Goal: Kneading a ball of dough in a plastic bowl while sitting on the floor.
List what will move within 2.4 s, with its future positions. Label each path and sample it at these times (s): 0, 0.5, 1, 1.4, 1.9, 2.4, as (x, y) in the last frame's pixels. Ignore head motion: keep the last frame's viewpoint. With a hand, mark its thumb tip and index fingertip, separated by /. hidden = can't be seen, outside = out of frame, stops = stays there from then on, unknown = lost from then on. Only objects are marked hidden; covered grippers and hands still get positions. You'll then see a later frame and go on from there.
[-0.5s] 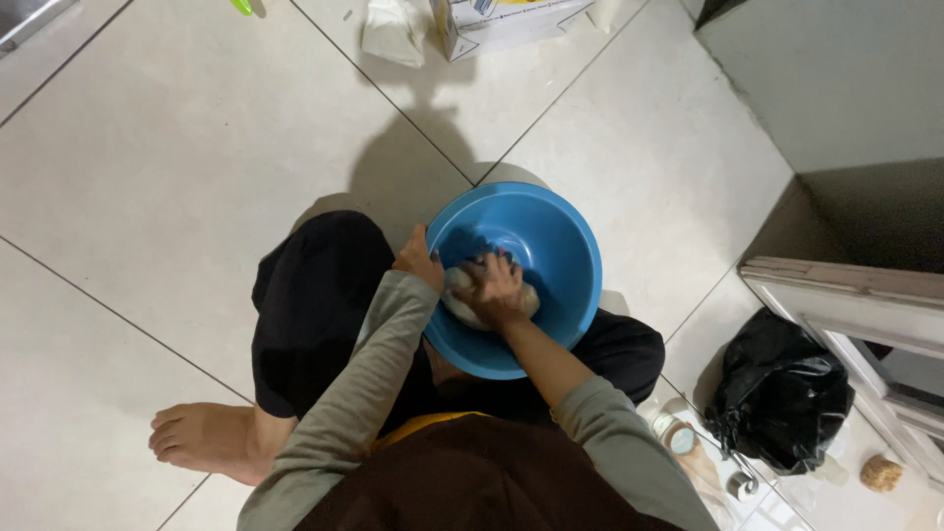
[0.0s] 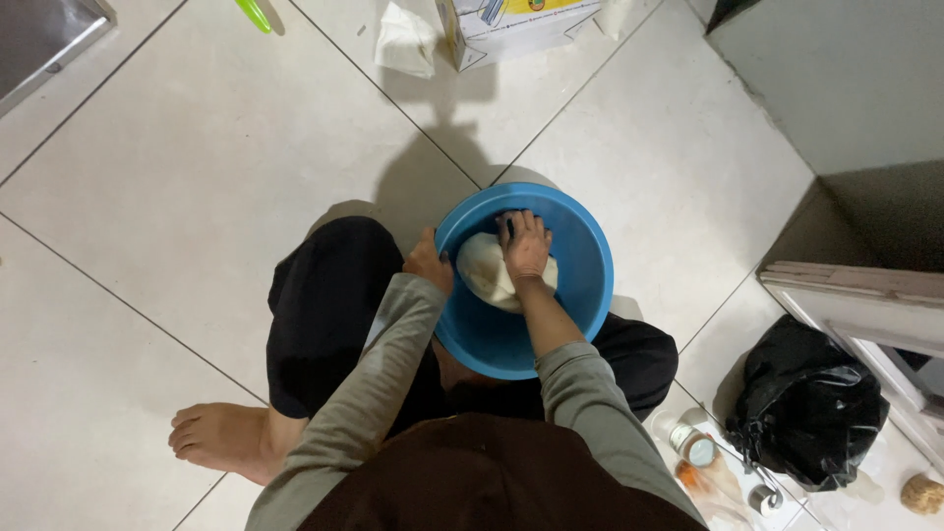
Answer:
ball of white dough: (501, 273) (508, 321) (504, 322) (500, 309) (488, 330) (482, 303)
right hand: (498, 222)/(508, 220) (462, 333)/(468, 309) (473, 305)/(479, 294) (539, 311)/(520, 279) (470, 317)/(475, 293) (454, 290)/(463, 269)

